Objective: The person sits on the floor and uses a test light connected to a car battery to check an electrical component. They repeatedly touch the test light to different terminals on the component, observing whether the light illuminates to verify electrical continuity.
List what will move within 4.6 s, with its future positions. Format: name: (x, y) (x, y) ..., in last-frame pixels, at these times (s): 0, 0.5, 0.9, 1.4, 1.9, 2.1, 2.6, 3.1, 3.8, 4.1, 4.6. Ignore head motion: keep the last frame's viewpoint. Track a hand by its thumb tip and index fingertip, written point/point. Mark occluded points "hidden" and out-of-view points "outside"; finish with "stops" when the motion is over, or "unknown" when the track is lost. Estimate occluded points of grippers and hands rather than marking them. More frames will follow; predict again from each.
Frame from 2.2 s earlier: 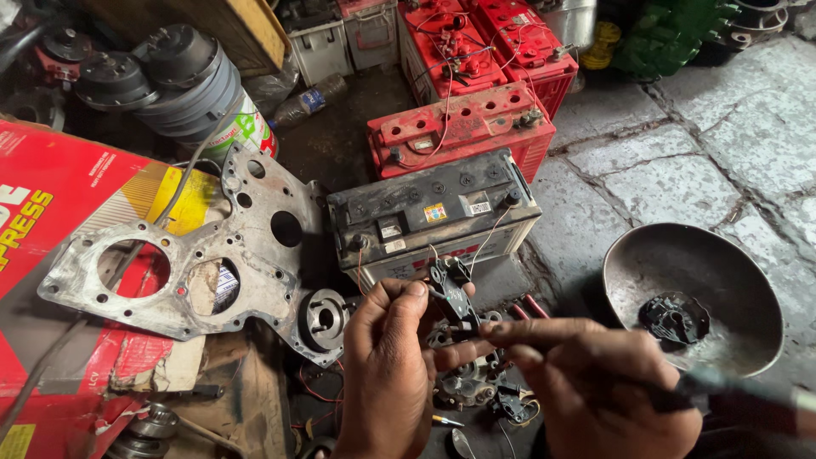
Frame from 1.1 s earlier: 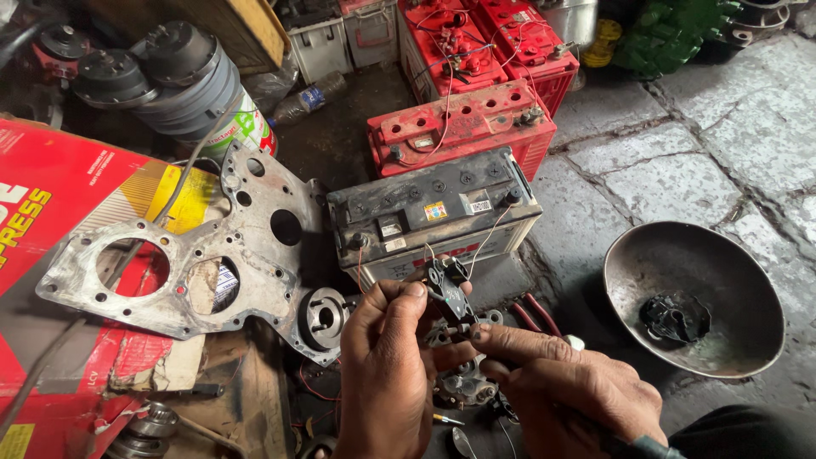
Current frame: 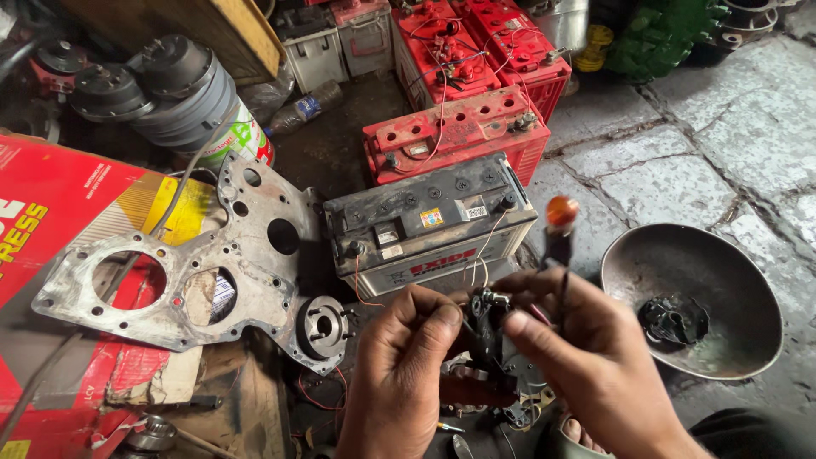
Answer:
black alternator voltage regulator: (487, 334) (506, 339) (509, 337) (509, 338) (500, 341) (489, 346) (484, 344) (471, 328) (457, 321) (457, 319) (449, 316)
test light with amber bulb: (561, 261) (565, 255) (564, 253) (567, 254) (558, 259) (546, 267) (571, 264) (684, 267) (661, 309) (630, 325) (669, 325)
left hand: (451, 316)/(461, 327) (458, 318)/(474, 312) (460, 317)/(467, 311) (464, 317)/(472, 313) (456, 323)/(471, 327) (451, 322)/(471, 325) (444, 321)/(459, 326) (435, 313)/(442, 324) (412, 305)/(419, 309) (411, 309)/(419, 313) (406, 304)/(416, 310)
right hand: (519, 321)/(509, 289) (507, 313)/(508, 286) (513, 311)/(509, 292) (516, 316)/(510, 300) (503, 327)/(501, 307) (490, 336)/(492, 310) (502, 325)/(508, 288) (589, 275)/(577, 264) (550, 320)/(542, 309) (517, 337)/(511, 325) (546, 331)/(539, 321)

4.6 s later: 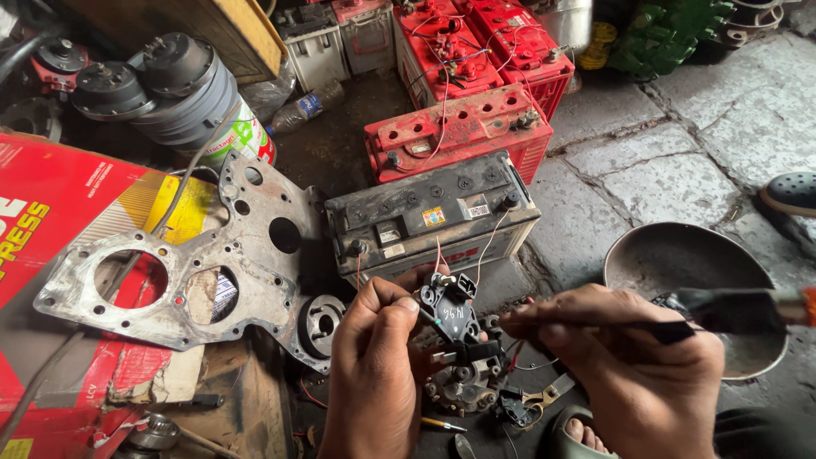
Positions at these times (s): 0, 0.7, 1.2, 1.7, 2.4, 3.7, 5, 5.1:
black alternator voltage regulator: (453, 315) (448, 313) (442, 310) (456, 320) (472, 327) (492, 353) (490, 291) (498, 283)
test light with amber bulb: (676, 325) (673, 438) (683, 443) (694, 449) (645, 422) (538, 261) (559, 249) (566, 249)
left hand: (409, 303)/(419, 309) (409, 300)/(416, 312) (401, 297)/(411, 306) (410, 306)/(427, 303) (425, 317)/(440, 317) (454, 329)/(473, 327) (451, 311)/(466, 299) (437, 311)/(461, 303)
right hand: (551, 331)/(544, 321) (503, 402)/(503, 373) (471, 416)/(462, 399) (539, 355)/(541, 339) (524, 341)/(528, 327) (519, 328)/(508, 304) (530, 295)/(531, 301) (540, 287)/(538, 298)

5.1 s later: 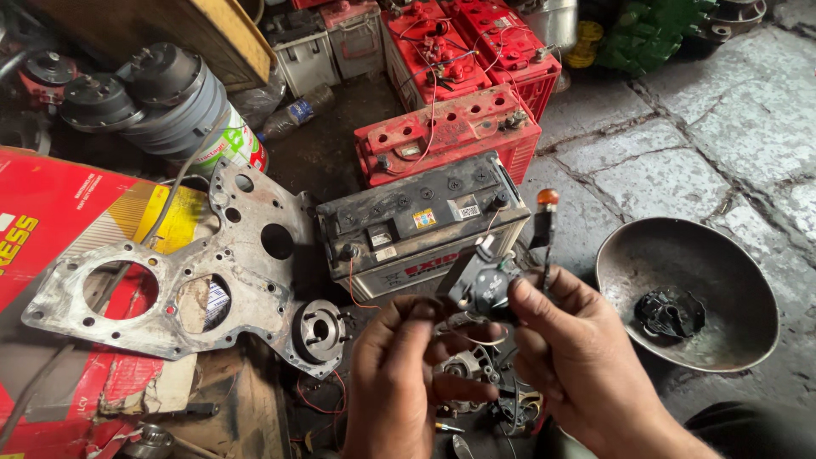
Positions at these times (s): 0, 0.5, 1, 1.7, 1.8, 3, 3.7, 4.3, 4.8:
black alternator voltage regulator: (482, 283) (486, 283) (476, 290) (467, 299) (468, 299) (426, 312) (443, 324) (462, 330) (473, 339)
test light with amber bulb: (547, 247) (557, 236) (545, 242) (543, 263) (543, 265) (620, 208) (645, 231) (683, 238) (669, 248)
left hand: (422, 313)/(446, 305) (439, 315)/(444, 299) (448, 319)/(461, 312) (452, 329)/(451, 305) (454, 328)/(450, 307) (420, 314)/(414, 294) (445, 331)/(440, 316) (464, 340)/(456, 328) (471, 350)/(465, 334)
right hand: (522, 286)/(522, 297) (529, 284)/(528, 293) (518, 289)/(518, 294) (504, 320)/(516, 310) (503, 317)/(515, 310) (572, 266)/(559, 258) (563, 278)/(570, 251) (574, 272)/(588, 266) (566, 284)/(580, 281)

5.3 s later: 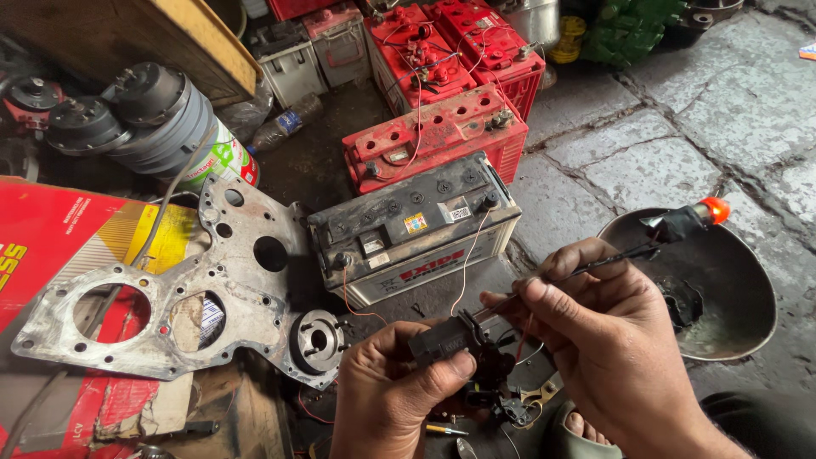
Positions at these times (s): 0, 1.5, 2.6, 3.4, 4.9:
black alternator voltage regulator: (462, 344) (410, 320) (411, 321) (413, 323) (277, 310)
test light with amber bulb: (641, 249) (645, 319) (631, 353) (623, 366) (716, 374)
left hand: (464, 358)/(460, 341) (412, 328)/(406, 306) (415, 326)/(411, 306) (416, 327)/(410, 308) (287, 327)/(269, 313)
right hand: (537, 283)/(554, 284) (496, 348)/(517, 338) (480, 368)/(500, 366) (472, 372)/(499, 375) (646, 312)/(673, 310)

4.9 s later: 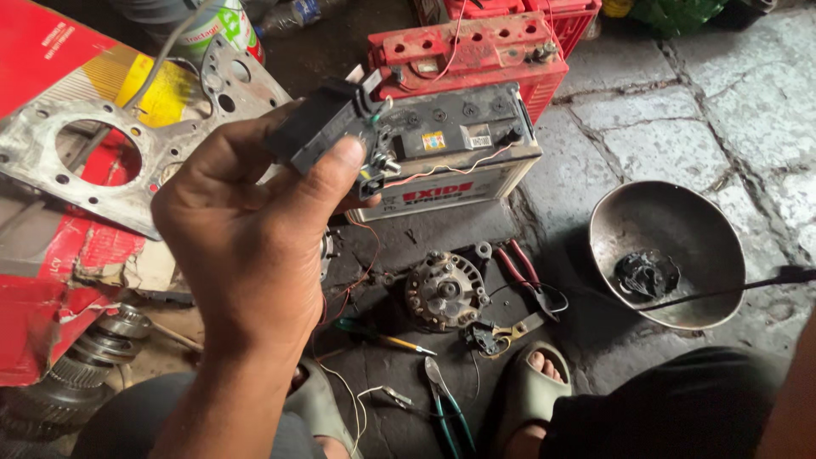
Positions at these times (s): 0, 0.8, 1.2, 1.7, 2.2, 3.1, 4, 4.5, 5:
black alternator voltage regulator: (334, 130) (427, 163) (408, 169) (437, 174) (449, 184) (463, 191) (464, 193) (467, 194) (456, 187)
test light with amber bulb: (771, 280) (758, 179) (734, 169) (715, 131) (714, 140) (723, 141) (727, 139) (710, 141) (714, 136)
left hand: (343, 152)/(323, 133) (435, 172)/(426, 157) (417, 176)/(409, 157) (443, 187)/(441, 167) (453, 201)/(451, 184) (464, 211)/(451, 197) (468, 211)/(461, 197) (471, 215)/(467, 197) (464, 204)/(463, 179)
right hand: (711, 219)/(745, 217) (613, 164)/(659, 134) (563, 154)/(594, 133) (570, 152)/(588, 142) (569, 154)/(590, 141) (572, 150)/(589, 141) (583, 141)/(598, 134) (559, 151)/(570, 148) (580, 137)/(594, 130)

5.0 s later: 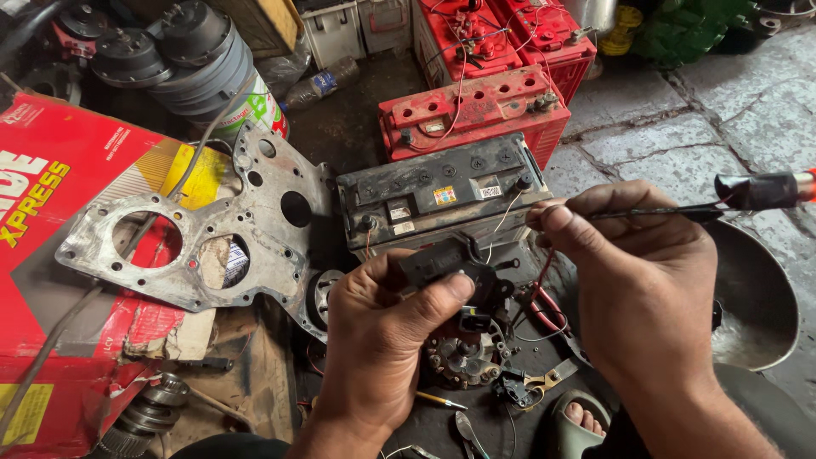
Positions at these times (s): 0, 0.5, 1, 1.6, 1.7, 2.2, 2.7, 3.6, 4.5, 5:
black alternator voltage regulator: (451, 269) (433, 260) (439, 260) (441, 262) (442, 262) (439, 259) (436, 259) (435, 256) (439, 258) (441, 260)
test light with amber bulb: (691, 210) (677, 206) (682, 205) (708, 212) (709, 211) (709, 212) (711, 210) (719, 214) (707, 208) (719, 208)
left hand: (459, 286)/(458, 260) (441, 272)/(441, 251) (445, 273)/(445, 251) (450, 275)/(452, 253) (450, 275)/(452, 253) (445, 274)/(448, 248) (444, 271)/(446, 250) (442, 270)/(442, 249) (445, 274)/(447, 253) (448, 273)/(450, 251)
right hand: (565, 213)/(578, 205) (552, 225)/(564, 219) (555, 227)/(571, 219) (553, 236)/(577, 224) (553, 237)/(577, 225) (555, 232)/(580, 223) (560, 226)/(581, 219) (556, 238)/(584, 241) (546, 236)/(568, 231) (549, 234)/(571, 227)

